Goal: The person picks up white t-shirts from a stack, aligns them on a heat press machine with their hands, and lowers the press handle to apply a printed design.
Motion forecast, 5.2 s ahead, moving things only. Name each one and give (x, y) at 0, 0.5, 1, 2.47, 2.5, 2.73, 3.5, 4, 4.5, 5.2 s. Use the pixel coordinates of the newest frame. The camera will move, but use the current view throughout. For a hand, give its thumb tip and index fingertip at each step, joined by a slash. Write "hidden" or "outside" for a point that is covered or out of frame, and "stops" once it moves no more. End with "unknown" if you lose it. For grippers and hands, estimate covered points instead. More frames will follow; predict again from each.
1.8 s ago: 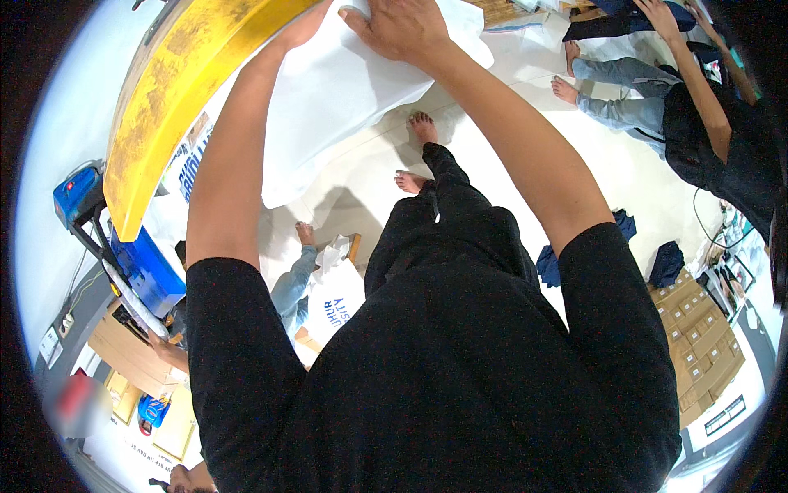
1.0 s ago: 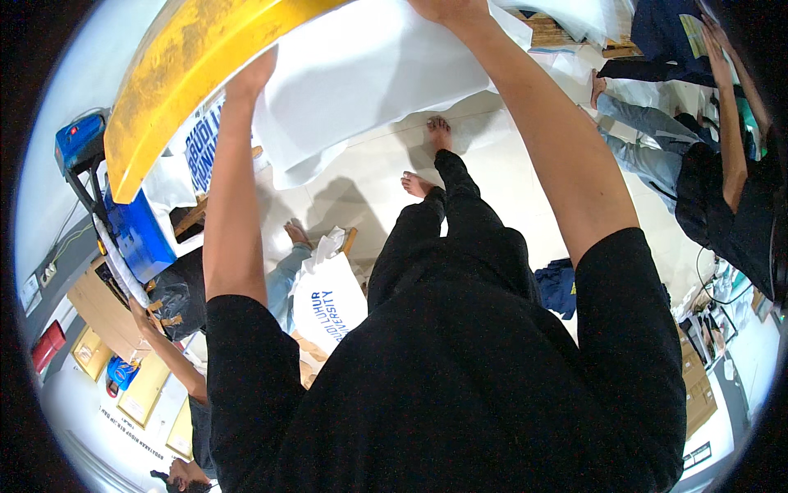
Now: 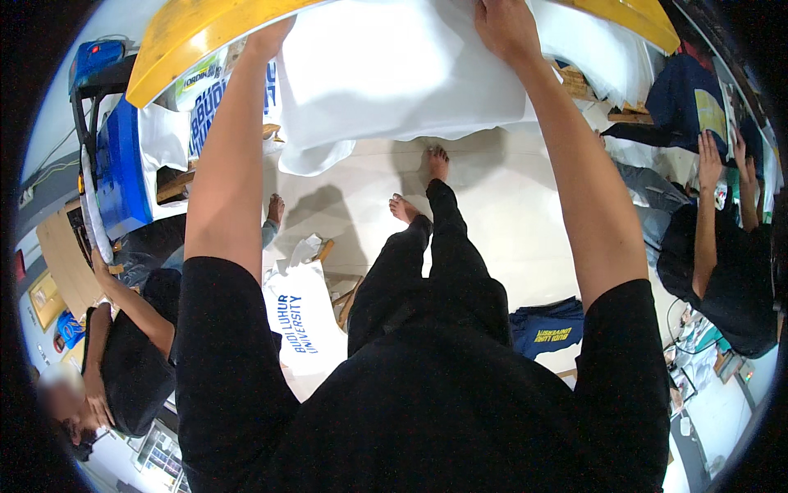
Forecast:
white t-shirt: (394, 71) (397, 74) (432, 78) (417, 75) (417, 75) (411, 77) (411, 79) (411, 85) (407, 72) (406, 71)
right hand: (480, 2)/outside outside (500, 2)/outside (483, 1)/outside (482, 1)/outside (487, 1)/outside (556, 91)/(547, 87) (555, 96)/(560, 90) (563, 86)/(572, 74) (535, 65)/(528, 76)

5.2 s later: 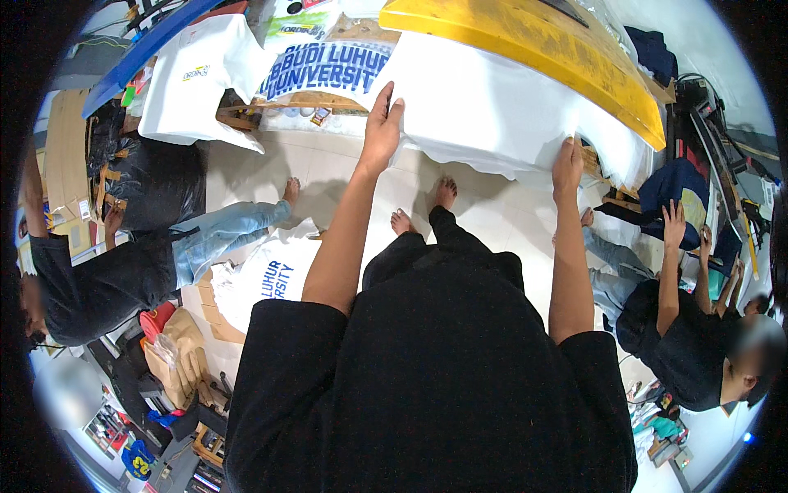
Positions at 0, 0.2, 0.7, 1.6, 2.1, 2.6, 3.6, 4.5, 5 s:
white t-shirt: (483, 108) (483, 109) (479, 118) (491, 118) (473, 112) (480, 115) (479, 116) (442, 98) (443, 97)
left hand: (401, 101)/(395, 84) (400, 99)/(395, 84) (377, 97)/(375, 87) (387, 74)/(379, 58) (404, 44)/(404, 46) (398, 37)/(400, 27) (408, 39)/(407, 25) (346, 78)/(322, 68) (363, 78)/(348, 63)
right hand: (570, 139)/(561, 145) (575, 140)/(560, 144) (569, 157)/(548, 158) (581, 156)/(578, 158) (548, 94)/(557, 81) (578, 87)/(585, 80) (578, 90)/(586, 78) (500, 99)/(502, 74) (496, 103)/(493, 79)

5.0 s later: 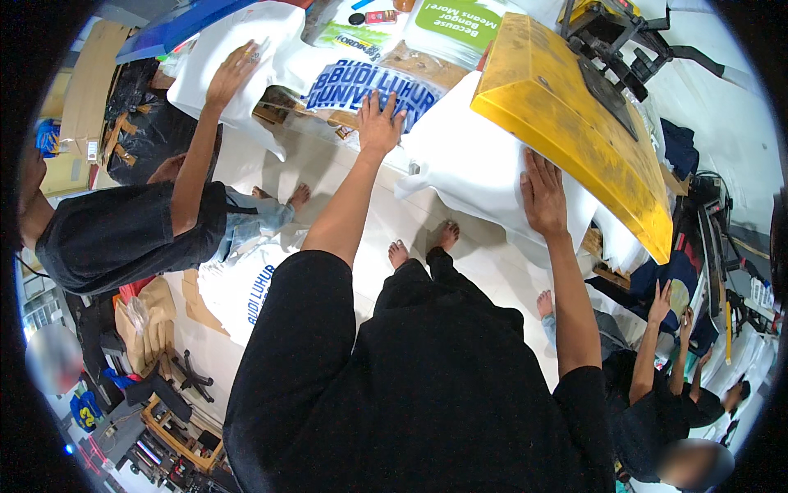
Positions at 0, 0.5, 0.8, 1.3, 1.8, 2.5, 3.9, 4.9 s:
white t-shirt: (480, 160) (521, 224) (521, 224) (521, 224) (521, 224) (521, 224) (521, 224) (509, 203)
transfer sheet with blue lettering: (376, 91) (451, 127) (531, 183) (541, 188) (537, 184) (538, 185) (537, 186) (525, 174)
left hand: (405, 113)/(395, 93) (439, 135)/(426, 106) (502, 190)/(503, 160) (472, 161)/(478, 137) (469, 157)/(473, 135) (467, 162)/(470, 136) (466, 165)/(467, 140) (424, 120)/(426, 117)
right hand: (528, 178)/(530, 154) (484, 185)/(494, 160) (548, 198)/(560, 199) (552, 211)/(578, 203) (546, 209)/(567, 198) (548, 215)/(571, 206) (547, 222)/(571, 212) (585, 212)/(578, 208)

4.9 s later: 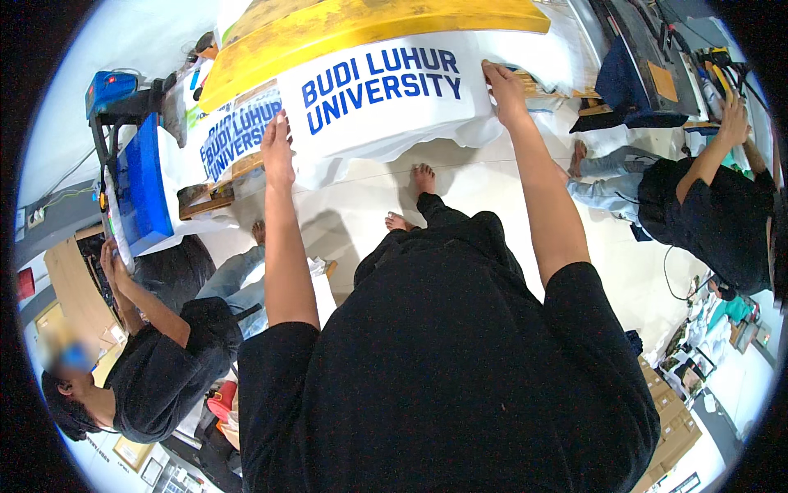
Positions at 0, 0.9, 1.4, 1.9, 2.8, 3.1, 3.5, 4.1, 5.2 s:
left hand: (282, 119)/(288, 114) (281, 101)/(286, 96) (286, 97)/(282, 86) (289, 98)/(281, 88) (320, 120)/(296, 99) (328, 124)/(306, 101) stops
right hand: (483, 64)/(479, 67) (479, 54)/(476, 59) (471, 49)/(472, 34) (483, 50)/(486, 37) (445, 89)/(455, 55) stops

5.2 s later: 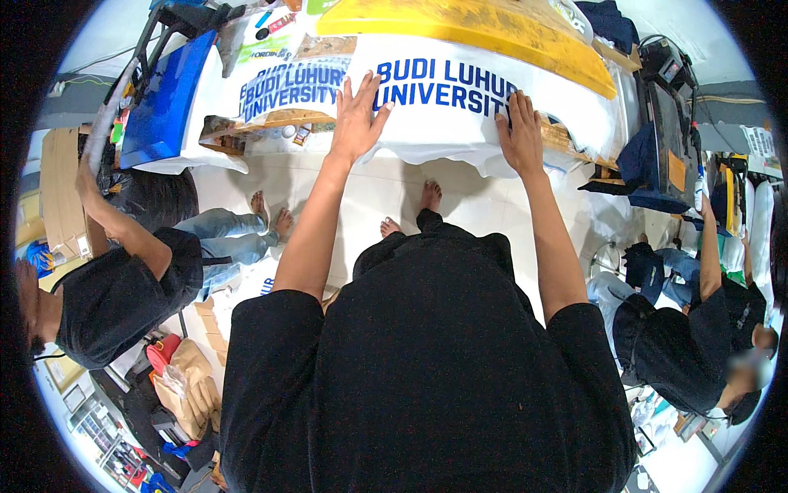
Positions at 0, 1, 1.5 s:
yellow heat press platen with handle: (474, 27) (474, 27) (449, 43)

